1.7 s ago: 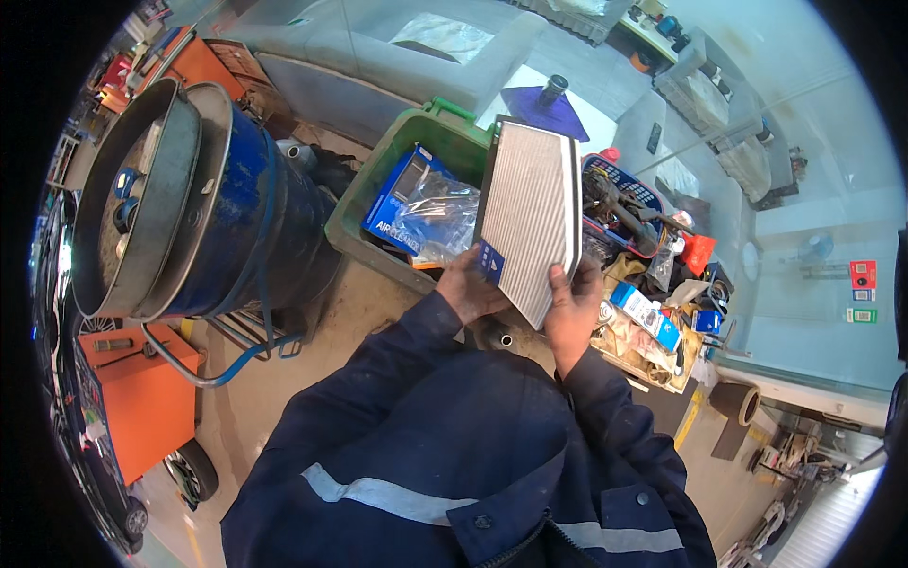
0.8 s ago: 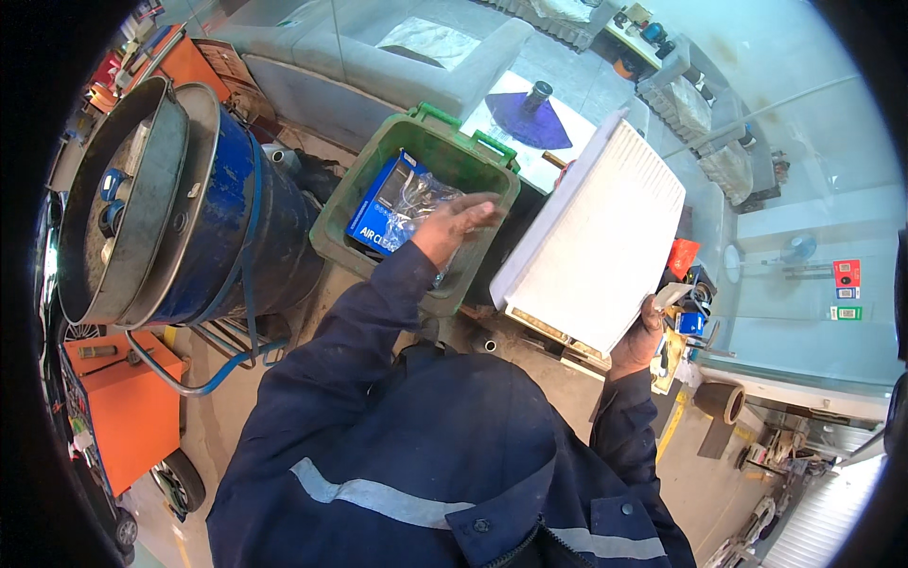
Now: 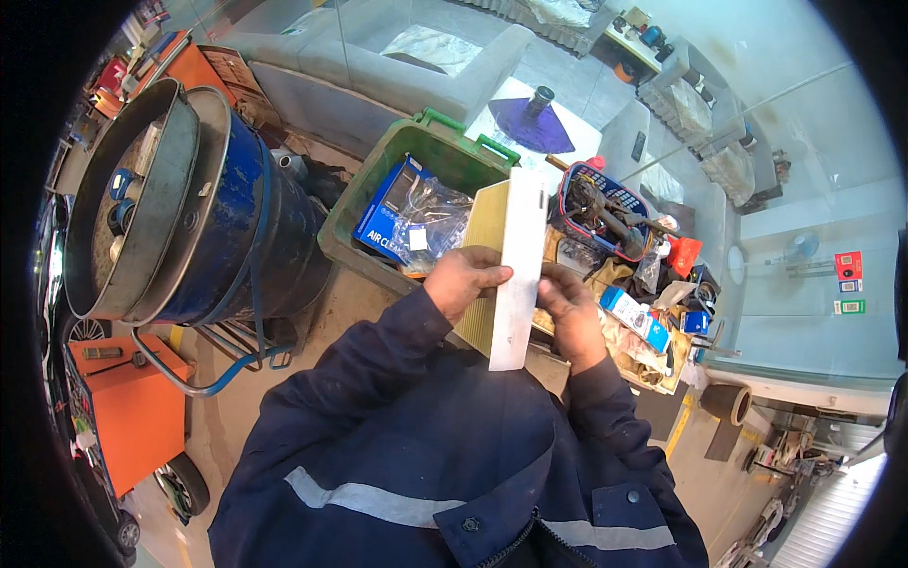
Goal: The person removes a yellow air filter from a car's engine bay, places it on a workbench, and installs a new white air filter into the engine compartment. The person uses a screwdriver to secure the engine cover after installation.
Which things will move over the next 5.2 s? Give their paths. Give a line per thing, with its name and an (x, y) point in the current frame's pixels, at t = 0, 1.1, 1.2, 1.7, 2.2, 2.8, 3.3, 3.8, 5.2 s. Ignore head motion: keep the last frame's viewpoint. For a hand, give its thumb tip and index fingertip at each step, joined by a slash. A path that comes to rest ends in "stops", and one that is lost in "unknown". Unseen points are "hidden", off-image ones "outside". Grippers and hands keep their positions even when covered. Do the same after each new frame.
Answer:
yellow and white pleated air filter: (508, 270) (511, 275) (512, 278) (516, 282) (521, 282) (504, 282) (510, 284) (498, 282) (476, 254)
left hand: (511, 270)/(510, 266) (500, 293)/(501, 260) (511, 301)/(504, 262) (480, 262)/(479, 260) (459, 260)/(453, 258) (489, 201)/(503, 211) (473, 199)/(476, 204) (460, 208)/(448, 219) (473, 297)/(468, 265)
right hand: (540, 283)/(538, 268) (515, 295)/(529, 271) (520, 292)/(525, 278) (525, 287)/(529, 282) (530, 286)/(534, 283) (514, 289)/(516, 285) (520, 292)/(523, 289) (508, 289)/(512, 286) (506, 302)/(500, 277)

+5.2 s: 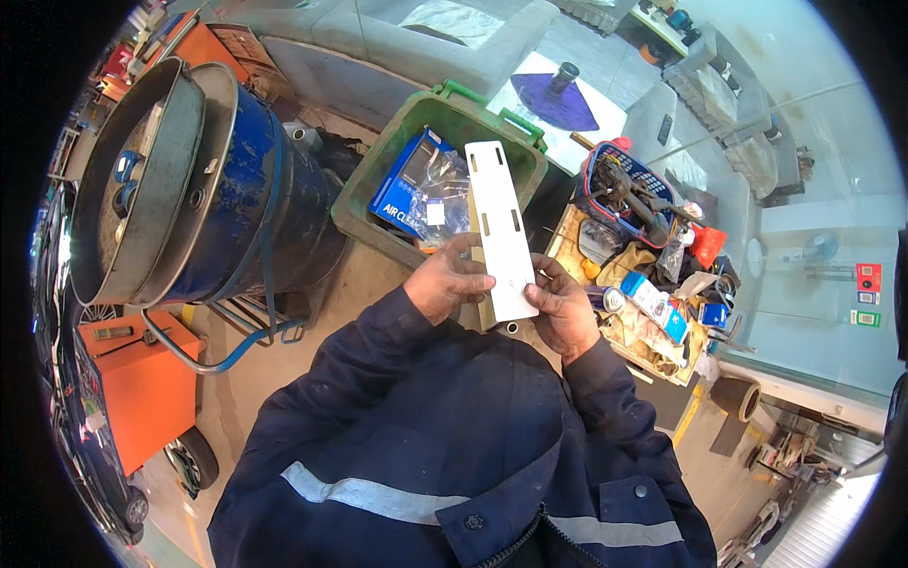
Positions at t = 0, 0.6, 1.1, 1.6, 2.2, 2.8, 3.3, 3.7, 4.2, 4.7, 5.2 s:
yellow and white pleated air filter: (498, 234) (505, 233) (498, 240) (473, 240) (514, 307) (613, 488) (632, 521) outside outside outside outside
left hand: (494, 280)/(489, 245) (508, 280)/(505, 241) (494, 248)/(496, 247) (466, 248)/(466, 244) (441, 205)/(418, 189) (596, 482)/(591, 476) (626, 519)/(625, 503) (651, 566)/outside outside outside outside
right hand: (528, 287)/(523, 259) (536, 280)/(536, 268) (540, 265)/(541, 266) (496, 260)/(508, 266) (539, 358)/(543, 354) (583, 525)/(587, 521) (603, 547)/(604, 546) outside outside outside outside

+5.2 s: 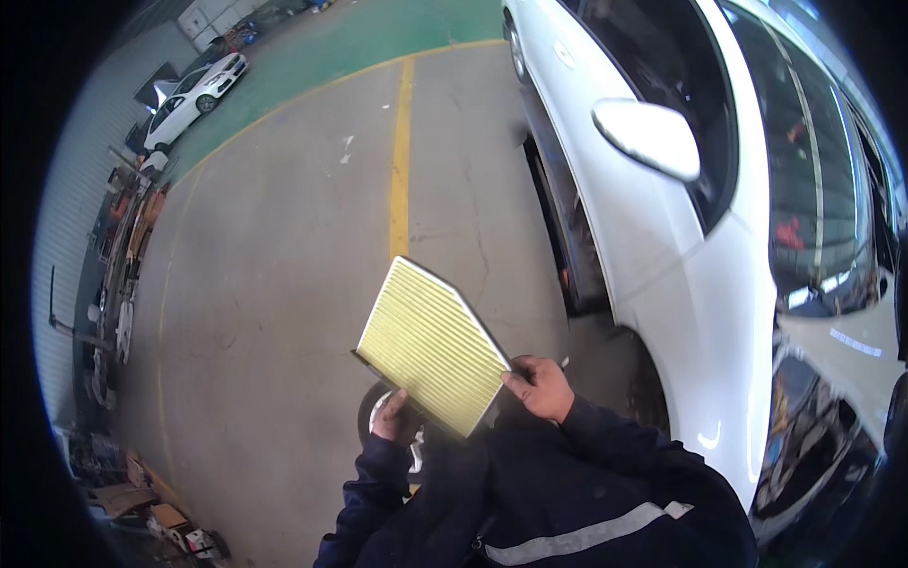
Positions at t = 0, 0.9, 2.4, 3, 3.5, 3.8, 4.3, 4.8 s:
yellow and white pleated air filter: (431, 344) (414, 116) (498, 84) (539, 137) (588, 195) (629, 230) (680, 263) (701, 288)
white car's front passenger door: (631, 170) (631, 170) (509, 314) (477, 360) (518, 313) stops
left hand: (399, 395)/(418, 382) (399, 122)/(401, 124) (492, 75)/(496, 83) (537, 126)/(538, 132) (583, 172)/(584, 181) (622, 204)/(623, 210) (672, 251)/(671, 254) (688, 282)/(691, 285)
right hand: (502, 379)/(509, 373) (528, 77)/(539, 82) (311, 150)/(320, 171) (293, 202)/(289, 216) (456, 172)/(461, 181) (530, 184)/(535, 191) (529, 211)/(522, 220) (530, 224)/(525, 233)

